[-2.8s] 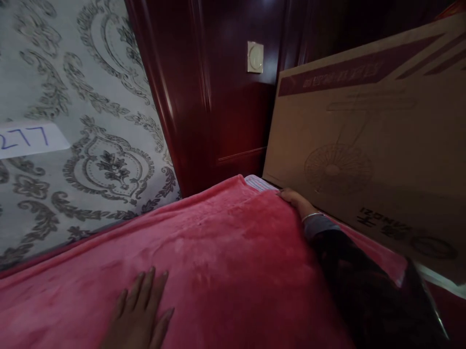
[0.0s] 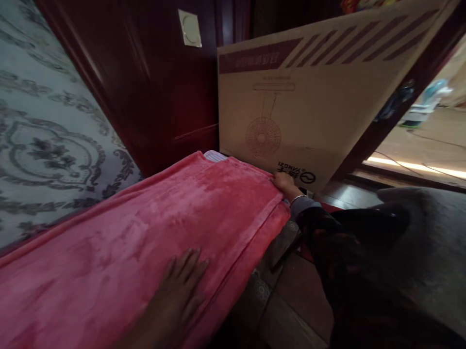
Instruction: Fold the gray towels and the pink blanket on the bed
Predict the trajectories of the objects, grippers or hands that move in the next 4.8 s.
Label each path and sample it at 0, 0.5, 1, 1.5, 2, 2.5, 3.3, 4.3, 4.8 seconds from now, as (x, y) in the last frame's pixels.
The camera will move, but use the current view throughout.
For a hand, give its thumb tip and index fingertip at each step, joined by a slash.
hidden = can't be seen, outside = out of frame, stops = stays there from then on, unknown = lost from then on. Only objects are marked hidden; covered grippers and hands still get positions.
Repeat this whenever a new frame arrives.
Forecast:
pink fleece blanket: (138, 252) (144, 289) (144, 289) (144, 289) (144, 289) (119, 306) (140, 289) (170, 280) (162, 283)
left hand: (197, 287)/(206, 261) (212, 327)/(213, 287) outside unknown

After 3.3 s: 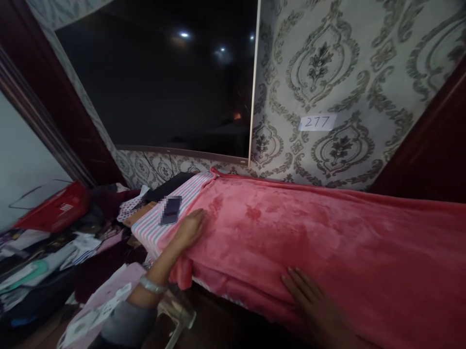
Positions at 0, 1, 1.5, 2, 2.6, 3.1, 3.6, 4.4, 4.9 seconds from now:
pink fleece blanket: (335, 252) (335, 271) (334, 265) (340, 258) (334, 253) (387, 268) (405, 270) (404, 273) (395, 276)
left hand: (199, 221)/(206, 212) (223, 180)/(220, 182) (216, 174)/(214, 175) (213, 189)/(208, 189) (204, 204)/(203, 202) (328, 249)/(332, 244) (299, 262)/(305, 253) (253, 270)/(254, 240) (238, 264)/(249, 246)
right hand: (306, 299)/(283, 278) (292, 291)/(280, 272) (314, 294)/(305, 266) (316, 292)/(304, 269) (314, 287)/(301, 270) (379, 268)/(358, 258) unknown

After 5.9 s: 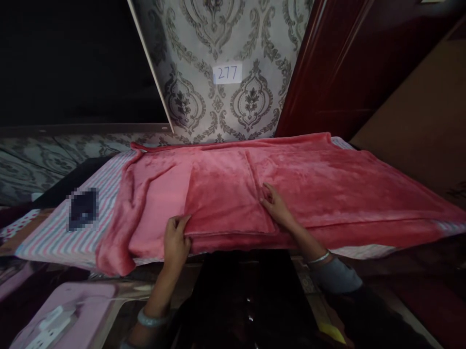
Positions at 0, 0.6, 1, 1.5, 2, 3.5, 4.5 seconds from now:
pink fleece blanket: (299, 189) (293, 190) (295, 187) (294, 192) (280, 191) (279, 189) (281, 186)
left hand: (182, 238)/(190, 216) (182, 236)/(190, 216) (183, 236)/(189, 217) (185, 185)/(187, 183) (199, 157)/(196, 151) (201, 153)/(198, 154) (199, 151)/(195, 151)
right hand: (259, 199)/(261, 184) (261, 202)/(262, 202) (262, 204)/(264, 207) (252, 176)/(252, 168) (246, 163)/(241, 155) (250, 165)/(245, 156) (249, 160)/(248, 152)

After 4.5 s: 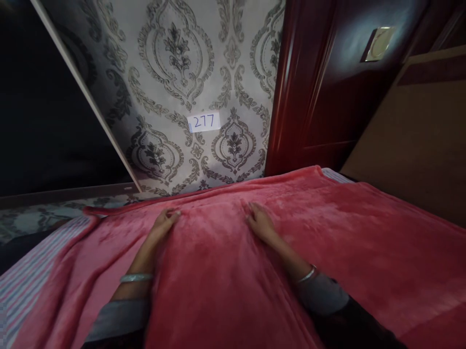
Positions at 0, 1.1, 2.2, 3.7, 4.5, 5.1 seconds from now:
pink fleece blanket: (299, 252) (308, 260) (329, 272) (350, 286) (352, 282) (362, 292)
left hand: (182, 211)/(177, 209) (211, 251)/(206, 230) outside/(219, 297) outside/(232, 345) (208, 341)/(215, 296) (201, 286)/(195, 260)
right hand: (247, 215)/(243, 202) (220, 253)/(223, 230) (263, 322)/(255, 281) outside/(289, 309) outside/(290, 335) outside/(288, 323)

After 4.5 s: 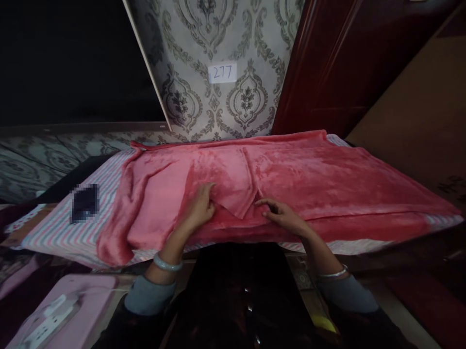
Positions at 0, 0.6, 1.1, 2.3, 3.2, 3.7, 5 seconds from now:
left hand: (210, 203)/(215, 187) (208, 177)/(206, 166) (213, 221)/(215, 210) (197, 220)/(202, 218) (198, 220)/(201, 217) (198, 191)/(196, 196) (214, 213)/(218, 206)
right hand: (261, 214)/(254, 206) (262, 214)/(255, 204) (261, 197)/(252, 186) (268, 214)/(260, 212) (268, 215)/(258, 208) (252, 224)/(245, 210) (259, 201)/(253, 193)

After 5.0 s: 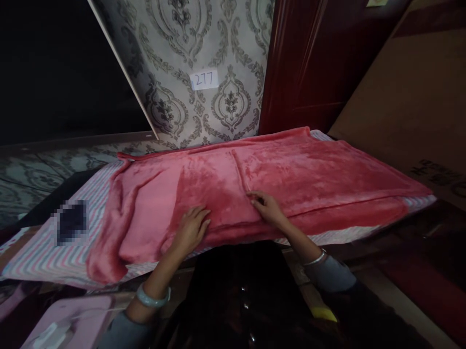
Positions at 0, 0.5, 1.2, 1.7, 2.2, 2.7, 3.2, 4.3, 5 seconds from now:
left hand: (207, 219)/(211, 212) (201, 224)/(202, 217) (189, 218)/(189, 221) (189, 227)/(193, 229) (216, 224)/(220, 205) (234, 231)/(242, 212) (228, 201)/(237, 196) (235, 156)/(231, 151) (244, 168)/(241, 164)
right hand: (251, 202)/(244, 194) (253, 209)/(243, 202) (250, 193)/(244, 193) (258, 213)/(249, 213) (259, 215)/(249, 214) (257, 215)/(250, 215) (246, 225)/(240, 208) (251, 223)/(242, 209) (250, 222)/(241, 209)

